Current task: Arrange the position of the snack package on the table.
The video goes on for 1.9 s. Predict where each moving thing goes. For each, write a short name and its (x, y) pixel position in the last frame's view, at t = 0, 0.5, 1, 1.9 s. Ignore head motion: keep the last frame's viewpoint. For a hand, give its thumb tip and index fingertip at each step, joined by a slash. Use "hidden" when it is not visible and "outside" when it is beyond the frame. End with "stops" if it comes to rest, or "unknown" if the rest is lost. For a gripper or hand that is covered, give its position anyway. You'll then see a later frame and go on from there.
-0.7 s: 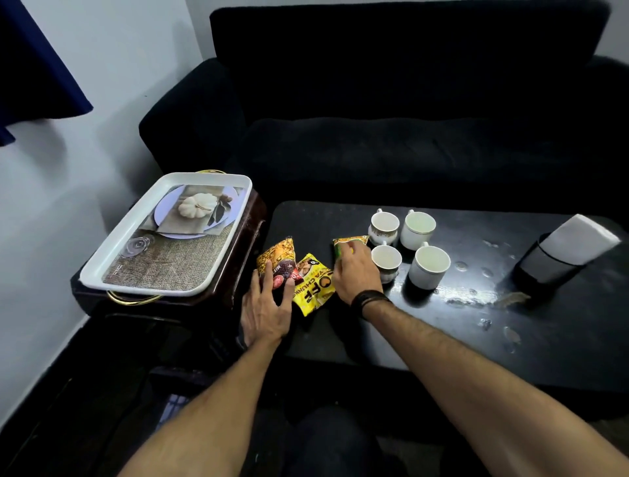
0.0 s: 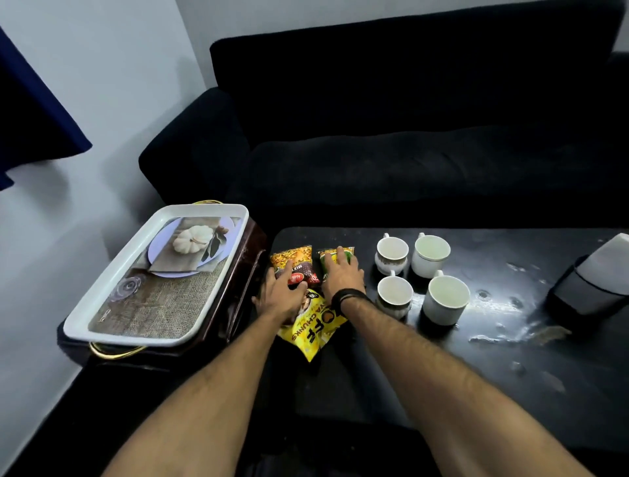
orange and dark red snack packet: (295, 268) (303, 255) stops
green and yellow snack packet: (337, 261) (345, 250) (348, 257) (348, 257)
left hand: (306, 282)/(288, 258) (294, 275)/(299, 246) (277, 277)/(269, 256) (296, 327)/(289, 302)
right hand: (331, 278)/(329, 252) (335, 265)/(339, 237) (294, 307)/(291, 291) (312, 345)/(323, 304)

